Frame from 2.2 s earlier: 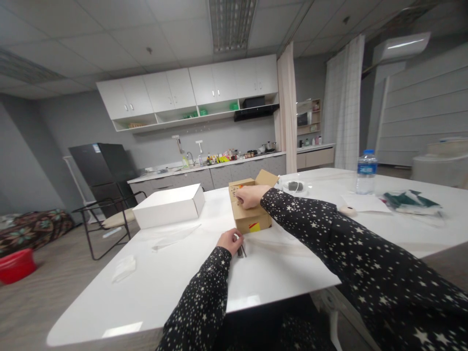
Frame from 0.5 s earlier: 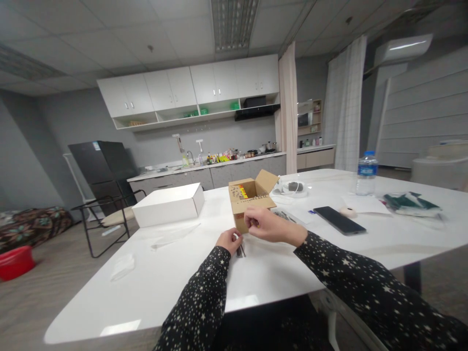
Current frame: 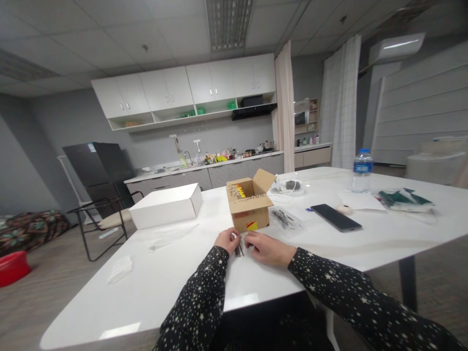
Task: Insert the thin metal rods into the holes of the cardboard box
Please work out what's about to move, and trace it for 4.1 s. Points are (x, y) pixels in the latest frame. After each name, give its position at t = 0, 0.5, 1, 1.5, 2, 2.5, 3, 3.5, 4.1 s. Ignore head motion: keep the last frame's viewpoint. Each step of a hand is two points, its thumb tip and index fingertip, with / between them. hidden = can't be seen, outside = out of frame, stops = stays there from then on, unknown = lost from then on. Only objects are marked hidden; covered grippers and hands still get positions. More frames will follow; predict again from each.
right hand: (258, 250)/(250, 252) (255, 259)/(249, 258) (252, 251)/(249, 251) (253, 253)/(249, 254) (252, 260)/(244, 258) (255, 261)/(242, 259) (253, 259)/(242, 256) (254, 259)/(244, 256) (252, 259)/(246, 258)

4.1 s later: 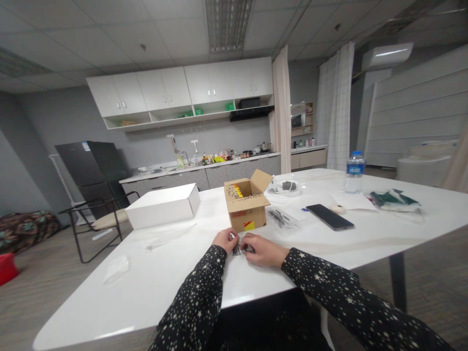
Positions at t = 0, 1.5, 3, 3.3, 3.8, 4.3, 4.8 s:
thin metal rod: hidden hidden (246, 231) (246, 225) (245, 199) stops
right hand: (249, 254)/(243, 254) (242, 249)/(242, 251) (247, 232)/(244, 234) (249, 226)/(246, 226) (250, 206)/(246, 203) (243, 205)/(240, 198) (246, 202)/(242, 199)

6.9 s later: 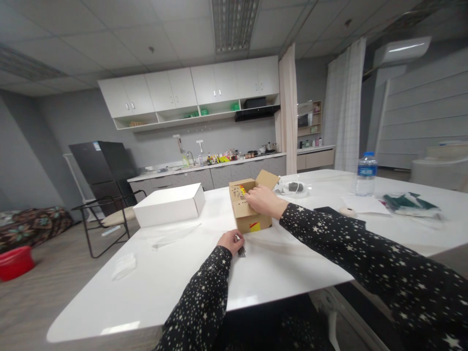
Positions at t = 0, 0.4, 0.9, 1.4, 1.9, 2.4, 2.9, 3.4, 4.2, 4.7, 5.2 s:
right hand: (250, 201)/(251, 201) (249, 200)/(248, 200) (248, 204)/(247, 201) (246, 201)/(245, 199) (243, 194)/(243, 194) (243, 188)/(242, 192) (240, 191)/(236, 194) (251, 232)/(248, 234) (254, 249)/(247, 251) (254, 253)/(249, 256) (252, 253)/(248, 255)

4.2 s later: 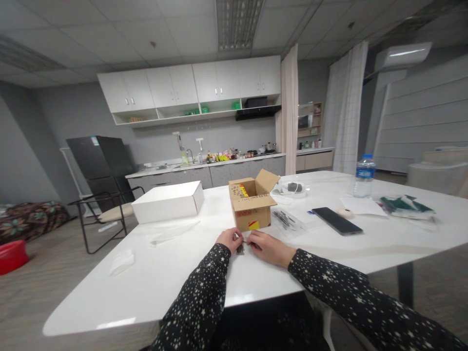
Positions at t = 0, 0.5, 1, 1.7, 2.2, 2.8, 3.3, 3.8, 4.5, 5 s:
left hand: (241, 240)/(241, 240) (242, 239)/(242, 240) (242, 239)/(242, 240) (242, 239)/(242, 240) (243, 239)/(242, 240) (243, 239)/(242, 240) (243, 239)/(242, 240) (243, 239)/(242, 240) (235, 231)/(237, 231) (235, 234)/(240, 233)

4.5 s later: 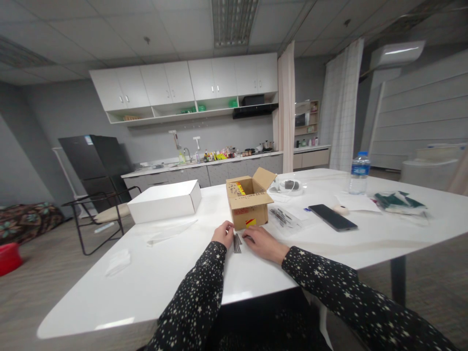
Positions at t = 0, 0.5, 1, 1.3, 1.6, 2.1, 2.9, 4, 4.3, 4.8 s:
thin metal rod: hidden hidden hidden hidden hidden hidden hidden (241, 232) (245, 227) (252, 220)
left hand: (231, 229)/(234, 229) (231, 232)/(236, 231) (232, 232)/(237, 232) (233, 232)/(237, 231) (233, 232)/(237, 231) (233, 233)/(238, 232) (238, 237)/(240, 235) stops
right hand: (246, 239)/(243, 242) (247, 240)/(243, 242) (246, 240)/(243, 242) (247, 241)/(243, 243) (246, 242)/(241, 244) (245, 243)/(241, 245) (244, 243)/(239, 244) (245, 240)/(240, 241) (249, 230)/(243, 228) (256, 220)/(252, 217)

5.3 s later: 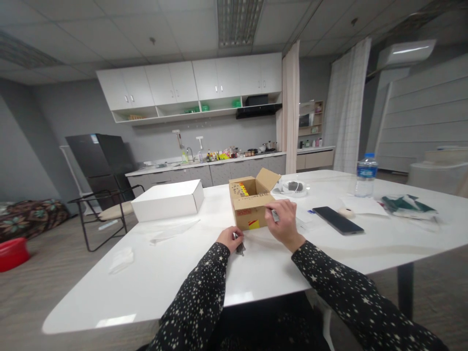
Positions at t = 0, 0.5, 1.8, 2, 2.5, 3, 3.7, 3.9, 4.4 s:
thin metal rod: (264, 207) (250, 196) (256, 194) (255, 194) (250, 196) (246, 194) (245, 195) (244, 193) hidden
right hand: (268, 210)/(265, 208) (253, 197)/(252, 196) (261, 194)/(258, 196) (260, 194)/(258, 195) (255, 196)/(253, 197) (251, 197)/(251, 198) (252, 198)/(249, 197) (251, 197)/(248, 197) (253, 192)/(248, 192)

